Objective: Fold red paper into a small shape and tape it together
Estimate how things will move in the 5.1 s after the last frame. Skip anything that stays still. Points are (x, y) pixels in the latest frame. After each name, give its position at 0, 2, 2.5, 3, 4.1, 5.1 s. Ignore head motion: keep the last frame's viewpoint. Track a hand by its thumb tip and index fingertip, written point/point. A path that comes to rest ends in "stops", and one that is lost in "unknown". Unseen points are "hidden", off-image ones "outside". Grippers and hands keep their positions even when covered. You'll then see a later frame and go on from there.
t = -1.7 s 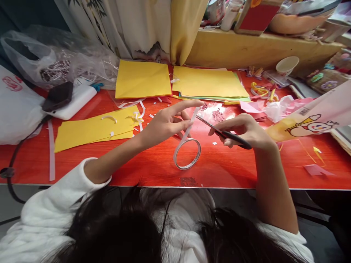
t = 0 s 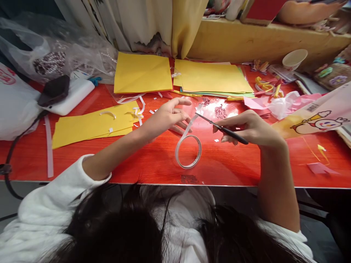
black-handled scissors: (222, 129) (222, 132) (223, 131) hidden (217, 134) (204, 140)
thin white tape roll: (188, 151) (191, 160) stops
left hand: (190, 117)/(192, 105) (187, 139)/(189, 141) (190, 143)/(199, 143) (191, 126)/(189, 128) (165, 130)/(164, 130) (162, 132)/(163, 131)
right hand: (218, 137)/(212, 133) (216, 145)/(208, 129) (218, 144)/(210, 129) unknown

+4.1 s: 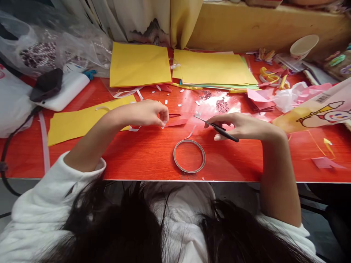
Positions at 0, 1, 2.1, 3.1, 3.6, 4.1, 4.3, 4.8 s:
black-handled scissors: (218, 129) (205, 135) (193, 134) (202, 128) (202, 127) (206, 122) (206, 119) (218, 113)
left hand: (164, 125)/(163, 125) (161, 128)/(162, 126) (177, 111)/(174, 118) (149, 102)/(152, 102) (149, 104)/(153, 103) (149, 100)/(153, 105) (150, 96)/(153, 97) (178, 123)/(175, 121)
right hand: (214, 137)/(206, 130) (202, 149)/(197, 136) (197, 137)/(189, 124) (205, 132)/(202, 120) (206, 130)/(201, 121) (209, 125)/(206, 114) (209, 123)/(206, 112) (220, 115)/(224, 112)

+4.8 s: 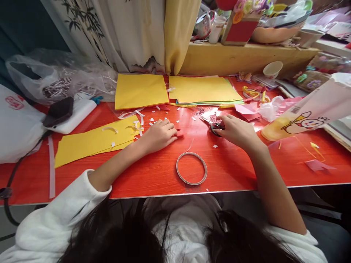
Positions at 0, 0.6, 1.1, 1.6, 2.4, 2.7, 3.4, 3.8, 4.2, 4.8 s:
thin white tape roll: (192, 169) (192, 169) (192, 169) (195, 166) (187, 155) (182, 155) (179, 136) (181, 143) (177, 141) (179, 147)
small folded red paper: (179, 134) (186, 135) (204, 116) (199, 120) (185, 130) (182, 133) (180, 129) (179, 126) (181, 126) (185, 124)
left hand: (178, 138)/(176, 135) (185, 134)/(186, 135) (189, 142)/(193, 139) (182, 139)/(180, 137) (177, 124)/(180, 124) (181, 125)/(187, 126) (176, 120)/(181, 106) (176, 124)/(185, 106) (178, 126)/(187, 106) (180, 122)/(181, 123)
right hand: (215, 128)/(218, 125) (188, 137)/(185, 138) (208, 118)/(206, 115) (203, 126)/(198, 120) (184, 132)/(185, 133) (180, 137)/(182, 129) (183, 133)/(177, 129) (184, 132)/(176, 132) (186, 129)/(181, 134) (186, 127)/(188, 127)

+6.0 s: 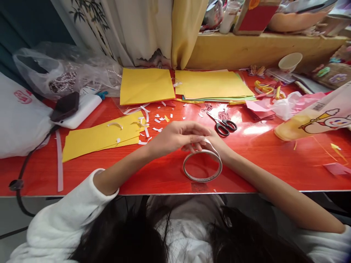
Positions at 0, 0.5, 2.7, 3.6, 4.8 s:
black-handled scissors: (221, 125) (221, 125) (222, 123) (244, 125) (222, 143)
thin white tape roll: (202, 166) (197, 162) (196, 148) (185, 148) (186, 154)
small folded red paper: (189, 123) (185, 133) hidden hidden hidden
left hand: (207, 139)/(211, 137) (191, 125)/(192, 127) (204, 133)/(212, 101) (202, 130)/(209, 81) (202, 137)/(210, 100)
right hand: (188, 136)/(194, 140) (187, 135)/(185, 136) (222, 127)/(222, 122) (236, 139)/(219, 124) (210, 157)/(216, 148)

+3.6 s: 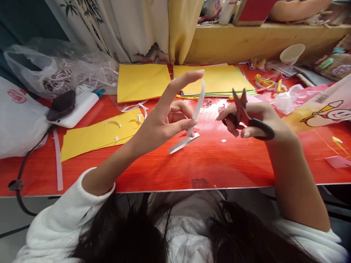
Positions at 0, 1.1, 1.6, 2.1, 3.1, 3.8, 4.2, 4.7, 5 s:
black-handled scissors: (245, 119) (222, 138) (224, 137) (236, 128) (238, 133) stops
thin white tape roll: (184, 144) (185, 150) (184, 150) (186, 154) (180, 159) (196, 166) (204, 143) (228, 113) (218, 116)
cut strip of white tape: hidden hidden hidden (211, 113) (218, 109) (225, 141) (229, 119) (202, 129) (208, 124)
left hand: (201, 126)/(208, 72) (202, 133)/(209, 94) (199, 134)/(209, 92) (196, 145)/(210, 108) (197, 145)/(217, 107) (199, 139)/(214, 124) (188, 114)/(210, 107) (188, 112)/(192, 112) (190, 119)/(203, 115)
right hand: (237, 134)/(219, 119) (211, 153)/(216, 144) (213, 151)/(221, 144) (226, 140)/(220, 117) unknown

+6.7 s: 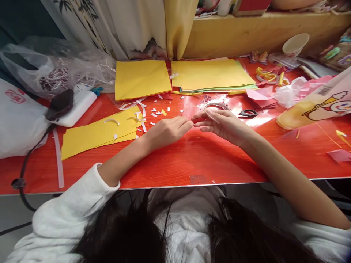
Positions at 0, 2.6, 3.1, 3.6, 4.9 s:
small folded red paper: (194, 123) hidden hidden hidden (183, 123)

